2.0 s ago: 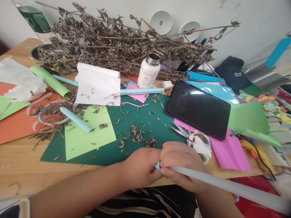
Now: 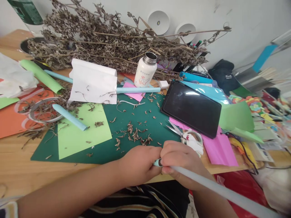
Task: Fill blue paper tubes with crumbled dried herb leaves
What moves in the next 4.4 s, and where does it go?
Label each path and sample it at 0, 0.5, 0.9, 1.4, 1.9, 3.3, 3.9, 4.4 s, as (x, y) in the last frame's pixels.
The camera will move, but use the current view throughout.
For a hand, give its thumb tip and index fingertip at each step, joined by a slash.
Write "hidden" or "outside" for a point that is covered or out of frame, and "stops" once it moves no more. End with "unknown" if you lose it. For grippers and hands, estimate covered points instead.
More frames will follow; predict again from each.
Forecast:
light blue paper tube: (157, 163) (155, 162) (155, 162) (155, 162) (156, 162) (152, 160) (155, 160) (156, 160)
long translucent glue stick: (216, 188) (221, 177) (212, 176) (210, 161) (208, 161) (203, 174) (239, 163) (219, 167)
left hand: (162, 167)/(160, 167) (160, 163)/(155, 167) (160, 164)/(159, 167) (160, 165)/(159, 168) (159, 166)/(161, 167) (162, 164)/(160, 167) (163, 161)/(152, 165) (165, 169)/(159, 167)
right hand: (164, 169)/(164, 172) (182, 172)/(173, 170) (173, 169)/(165, 169) (166, 165)/(163, 165) (163, 160)/(164, 167) (158, 159)/(158, 165) (209, 158)/(203, 159) (178, 165)/(177, 166)

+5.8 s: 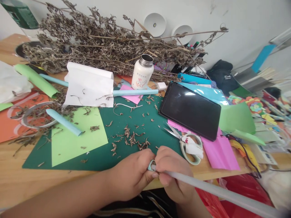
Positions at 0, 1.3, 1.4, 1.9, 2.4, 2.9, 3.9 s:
light blue paper tube: (151, 166) (153, 168) (153, 167) (152, 163) (152, 158) (154, 167) (148, 174)
long translucent glue stick: (214, 190) (219, 181) (214, 187) (221, 184) (215, 185) (233, 169) (227, 139)
left hand: (159, 173)/(155, 170) (160, 176)/(156, 173) (161, 176)/(156, 173) (160, 170)/(161, 173) (161, 164)/(155, 170) (165, 177)/(161, 175) (167, 196)/(155, 180)
right hand: (163, 177)/(159, 177) (164, 176)/(157, 176) (161, 176)/(158, 177) (156, 173)/(156, 171) (159, 164)/(154, 167) (231, 176)/(203, 179) (221, 141)/(228, 130)

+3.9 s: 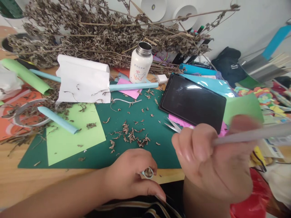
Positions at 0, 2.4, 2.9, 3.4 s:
light blue paper tube: (147, 173) (150, 172) (147, 163) (151, 172)
long translucent glue stick: (241, 136) hidden (233, 133) (249, 183)
left hand: (167, 198)/(154, 179) (158, 180)/(158, 179) (158, 177)/(155, 169) (160, 188)/(154, 175)

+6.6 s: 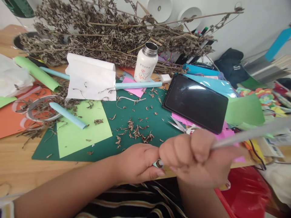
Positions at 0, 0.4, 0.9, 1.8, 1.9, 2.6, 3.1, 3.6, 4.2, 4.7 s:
light blue paper tube: (157, 163) (147, 148) (132, 126) (128, 115) (129, 116) (130, 124) (132, 121) (149, 100) (151, 99) (153, 101)
long translucent glue stick: (227, 141) (241, 109) (145, 105) (144, 108) stops
light blue paper tube: (68, 116) (68, 116) (68, 116) (68, 116) (68, 116) (68, 116) (68, 116) (66, 120) (105, 145) (95, 144)
left hand: (165, 173)/(159, 170) (161, 180)/(147, 177) (119, 106)/(134, 103) (128, 104)/(123, 97) (128, 104)/(124, 100) (130, 110)/(123, 108) (129, 107)/(123, 102) (72, 112)/(57, 125) (98, 150)/(111, 144) (94, 147)/(89, 139)
right hand: (261, 151)/(202, 163) (209, 113)/(194, 119) (148, 114)/(143, 104) (133, 134)/(127, 129) (135, 134)/(129, 130) (138, 140)/(126, 137) (141, 143)/(128, 131) (148, 112)/(146, 105) (148, 112)/(147, 104) (158, 109)/(153, 102)

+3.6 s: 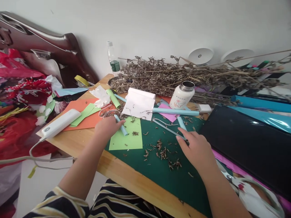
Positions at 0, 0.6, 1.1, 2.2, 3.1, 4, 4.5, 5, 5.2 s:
light blue paper tube: (182, 125) (184, 125) (186, 127) (245, 115) (158, 145) (149, 152) (136, 127) (133, 110) (124, 117)
light blue paper tube: (121, 125) (142, 149) (138, 145) (181, 210) (143, 156) (145, 153) (133, 128) (142, 109) (168, 131)
left hand: (125, 122)/(116, 127) (137, 151)/(146, 150) (137, 146)/(136, 141) (170, 199)/(184, 204) (147, 154)/(147, 147) (154, 144)/(150, 146) (145, 130)/(136, 130) (144, 115)/(145, 111) (184, 139)/(180, 140)
right hand: (180, 136)/(179, 129) (180, 136)/(181, 128) (192, 137)/(187, 128) (238, 132)/(245, 122) (170, 157)/(165, 144) (167, 176)/(158, 166) (194, 154)/(186, 136) (185, 133)/(183, 133) (181, 136)/(181, 131)

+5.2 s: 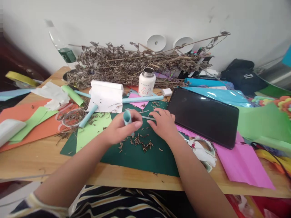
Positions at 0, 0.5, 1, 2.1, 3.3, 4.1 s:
light blue paper tube: (127, 118) (118, 127) (134, 154) (137, 130) (141, 124) (132, 126)
pinch of crumbled dried leaves: (146, 145) (135, 138) (143, 132) (145, 126) hidden hidden
left hand: (142, 122)/(141, 124) (125, 123)/(129, 126) (147, 167)/(135, 153) (140, 134)/(138, 136) (145, 127)/(143, 121) (128, 128)/(128, 125)
right hand: (149, 121)/(149, 116) (134, 141)/(132, 135) (142, 131)/(141, 131) (145, 127)/(145, 127) (153, 129)/(147, 127) (145, 145)/(150, 138)

